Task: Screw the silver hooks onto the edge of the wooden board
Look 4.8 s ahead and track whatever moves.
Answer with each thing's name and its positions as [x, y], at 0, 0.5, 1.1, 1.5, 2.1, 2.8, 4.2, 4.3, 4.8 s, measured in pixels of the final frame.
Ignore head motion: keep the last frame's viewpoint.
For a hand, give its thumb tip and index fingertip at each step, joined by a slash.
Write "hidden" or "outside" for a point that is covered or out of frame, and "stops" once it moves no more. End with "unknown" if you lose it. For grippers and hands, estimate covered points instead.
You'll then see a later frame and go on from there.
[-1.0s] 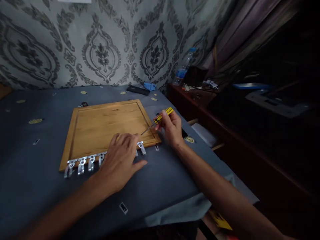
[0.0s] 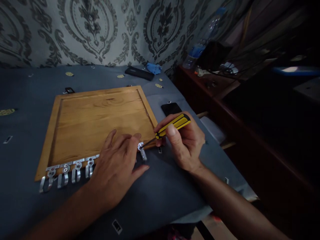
yellow and black screwdriver: [166, 129] [165, 132] [163, 130] [149, 126] [152, 127] [153, 131] [158, 131] [163, 131] [162, 127]
left hand: [142, 163]/[142, 140] [146, 162]/[146, 139] [142, 157]/[143, 137] [141, 156]/[141, 133] [141, 158]/[141, 134] stops
right hand: [167, 126]/[162, 127] [162, 129]/[161, 129] [154, 133]/[152, 133] [137, 138]/[144, 138] [147, 133]/[155, 125] [150, 136]/[146, 134] [150, 135]/[152, 135] [159, 130]/[158, 132] [156, 124]/[157, 129]

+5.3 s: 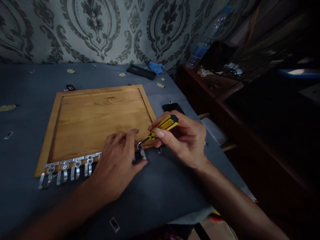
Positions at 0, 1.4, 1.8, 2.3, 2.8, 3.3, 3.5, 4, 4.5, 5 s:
yellow and black screwdriver: [160, 129] [173, 125] [160, 127] [157, 130] [154, 136] [153, 135] [153, 134] [171, 125] [158, 130] [156, 130]
right hand: [151, 130]/[153, 130] [164, 125]/[165, 124] [148, 133]/[154, 133] [144, 137]/[152, 136] [144, 145]/[146, 139] [141, 145]/[147, 140] [139, 142]/[151, 141] [153, 127]/[166, 133] [143, 134]/[157, 139] [144, 136]/[153, 139]

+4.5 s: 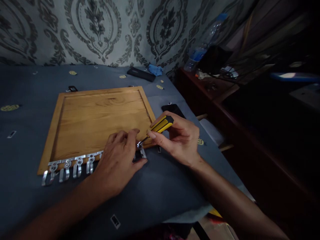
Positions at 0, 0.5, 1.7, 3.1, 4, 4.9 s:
right hand: [144, 132]/[156, 137] [144, 134]/[153, 137] [144, 140]/[149, 131] [141, 143]/[149, 137] [145, 135]/[156, 132] [149, 133]/[163, 133]

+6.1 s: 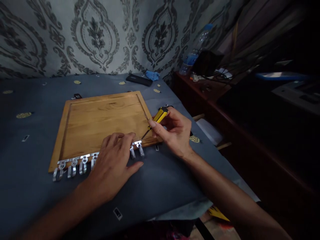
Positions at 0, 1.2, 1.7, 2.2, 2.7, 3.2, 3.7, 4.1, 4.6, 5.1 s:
yellow and black screwdriver: [155, 121] [157, 120] [151, 118] [163, 129] [162, 134] [163, 128] [162, 132] [162, 130] [163, 133] [165, 138]
left hand: [137, 158]/[138, 139] [142, 156]/[143, 143] [140, 217]/[145, 196] [138, 215]/[141, 202] [137, 223]/[133, 213] [131, 206]/[129, 197] [132, 209]/[130, 202] [138, 205]/[134, 203] [160, 196]/[156, 197] [162, 196]/[156, 194]
right hand: [145, 122]/[160, 125] [146, 121]/[158, 124] [142, 120]/[151, 123] [161, 127]/[164, 129] [162, 129]/[164, 128] [164, 128]/[163, 124] [162, 128]/[164, 130] [161, 128]/[161, 128] [159, 132]/[159, 131] [158, 139]/[155, 132]

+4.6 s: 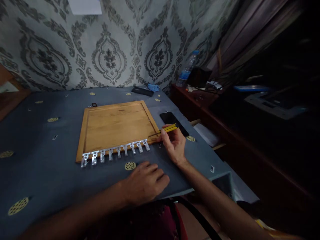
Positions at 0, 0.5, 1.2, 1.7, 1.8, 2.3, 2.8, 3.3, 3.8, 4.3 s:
yellow and black screwdriver: [165, 131] [167, 135] [167, 131] [167, 121] [165, 123] [162, 126] [157, 126] [154, 121] [155, 127] [154, 126]
left hand: [165, 181]/[161, 182] [166, 182]/[162, 180] [150, 148]/[148, 132] [152, 151]/[149, 132] [151, 150]/[149, 133] [148, 150]/[147, 132] stops
right hand: [162, 130]/[162, 130] [161, 137]/[158, 131] [163, 131]/[158, 133] [167, 119]/[160, 124] [165, 121]/[159, 126] [158, 126]/[155, 131] [150, 128]/[150, 131] [152, 123]/[147, 118] [147, 130]/[151, 130] [152, 128]/[149, 127]

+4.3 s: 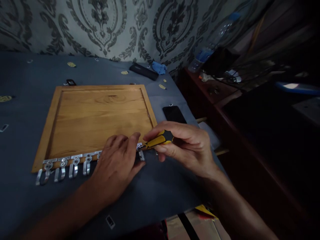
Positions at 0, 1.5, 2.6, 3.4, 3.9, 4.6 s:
yellow and black screwdriver: [157, 141] [157, 142] [159, 143] [162, 147] [158, 146] [157, 146]
right hand: [152, 146]/[146, 141] [151, 152]/[142, 143] [153, 155]/[146, 145] [159, 154]/[149, 141] [146, 147]/[147, 146] [148, 156]/[143, 147]

